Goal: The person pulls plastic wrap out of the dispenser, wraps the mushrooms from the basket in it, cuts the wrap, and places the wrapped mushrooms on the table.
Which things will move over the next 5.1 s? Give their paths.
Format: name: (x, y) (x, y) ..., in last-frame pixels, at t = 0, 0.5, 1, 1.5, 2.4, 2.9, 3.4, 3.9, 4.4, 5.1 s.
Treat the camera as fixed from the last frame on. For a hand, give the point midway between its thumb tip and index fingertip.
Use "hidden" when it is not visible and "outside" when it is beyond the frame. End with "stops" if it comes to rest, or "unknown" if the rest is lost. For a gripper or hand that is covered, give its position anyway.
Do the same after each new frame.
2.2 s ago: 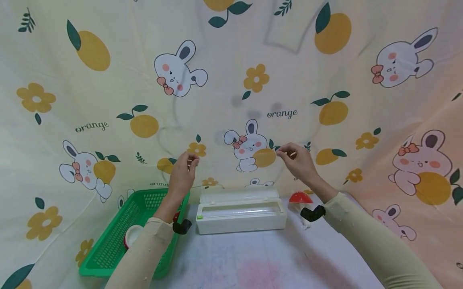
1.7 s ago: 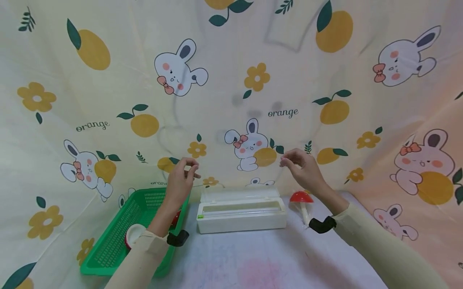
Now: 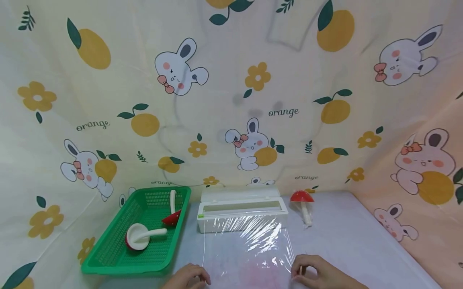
red-capped toy mushroom: (142, 236) (142, 236) (142, 236) (142, 236) (142, 235) (142, 236) (142, 237) (145, 236) (147, 222) (192, 215)
right hand: (299, 275) (296, 282) (293, 283) stops

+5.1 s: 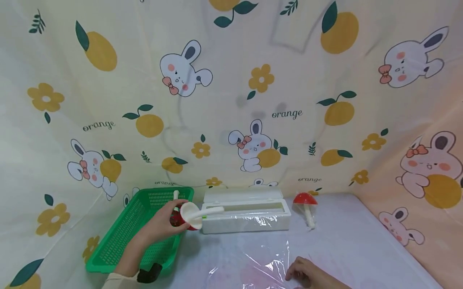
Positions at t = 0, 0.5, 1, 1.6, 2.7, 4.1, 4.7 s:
clear plastic wrap sheet: (247, 259) (247, 259) (247, 259) (247, 259) (252, 260) (253, 249) (253, 240)
red-capped toy mushroom: (195, 215) (233, 234) (246, 241) (246, 244) (243, 243) (243, 243) (242, 236)
left hand: (194, 214) (232, 232) (248, 240) (249, 244) (222, 273) (218, 243) (219, 231)
right hand: (294, 283) (294, 283) (293, 282) (293, 279) (297, 283) (297, 255) (292, 234)

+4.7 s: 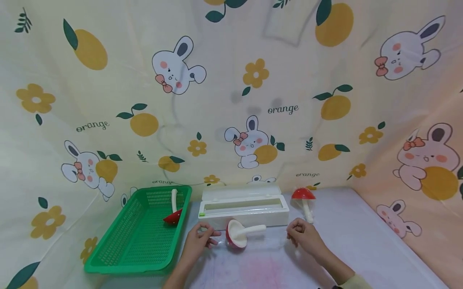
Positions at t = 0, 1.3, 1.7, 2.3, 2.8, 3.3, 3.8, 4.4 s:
clear plastic wrap sheet: (250, 238) (247, 236) (247, 235) (247, 228) (247, 221) (248, 217) (248, 213) (248, 202)
red-capped toy mushroom: (241, 233) (239, 234) (240, 235) (240, 227) (240, 220) (240, 215) (240, 210) (240, 200)
left hand: (217, 228) (230, 232) (232, 231) (238, 230) (240, 219) (238, 211) (236, 205) (238, 201)
right hand: (291, 230) (263, 232) (262, 234) (266, 221) (266, 217) (265, 216) (263, 215) (264, 203)

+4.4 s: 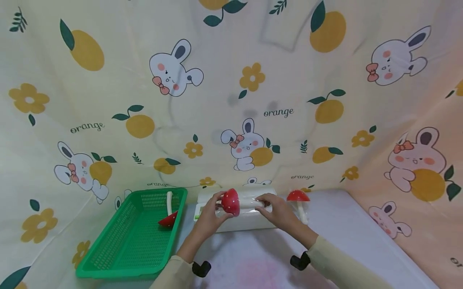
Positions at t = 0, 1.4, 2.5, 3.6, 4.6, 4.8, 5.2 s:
clear plastic wrap sheet: (245, 204) (244, 189) (245, 179) (244, 204) (244, 216) (244, 212) (245, 210)
red-capped toy mushroom: (236, 202) (235, 182) (235, 172) (235, 205) (237, 215) (238, 211) (238, 208)
left hand: (234, 203) (234, 182) (233, 172) (234, 201) (233, 209) (232, 208) (235, 210)
right hand: (259, 205) (260, 183) (261, 173) (261, 199) (260, 214) (261, 211) (261, 208)

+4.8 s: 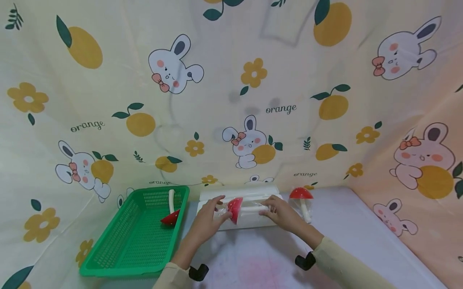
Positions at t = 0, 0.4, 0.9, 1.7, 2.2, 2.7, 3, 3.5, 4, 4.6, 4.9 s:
clear plastic wrap sheet: (246, 210) (247, 208) (247, 206) (245, 196) (245, 191) (244, 188) (244, 187) (245, 187) (246, 195) (243, 221) (245, 232)
red-capped toy mushroom: (240, 210) (240, 206) (242, 204) (237, 191) (236, 186) (236, 182) (236, 181) (237, 181) (237, 192) (238, 221) (240, 234)
left hand: (234, 206) (237, 208) (239, 204) (236, 192) (236, 187) (235, 184) (235, 182) (236, 182) (235, 193) (237, 222) (238, 235)
right hand: (263, 209) (263, 206) (265, 207) (264, 193) (264, 187) (264, 182) (264, 181) (265, 180) (264, 190) (266, 219) (268, 233)

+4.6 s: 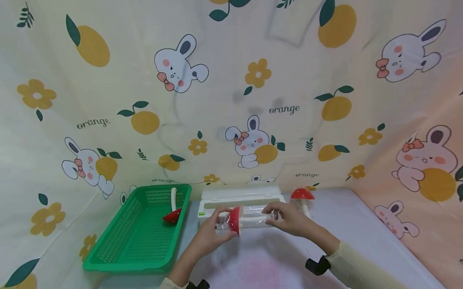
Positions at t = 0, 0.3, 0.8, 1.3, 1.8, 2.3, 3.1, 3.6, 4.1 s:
clear plastic wrap sheet: (247, 219) (247, 229) (247, 236) (250, 239) (237, 242) stops
red-capped toy mushroom: (239, 220) (242, 232) (246, 241) (249, 244) stops
left hand: (239, 221) (240, 234) (245, 242) (244, 241) (216, 226) (207, 218) (211, 210) stops
right hand: (268, 218) (270, 232) (272, 242) (274, 243) (273, 235) (261, 217) (245, 203) (230, 200) (220, 204)

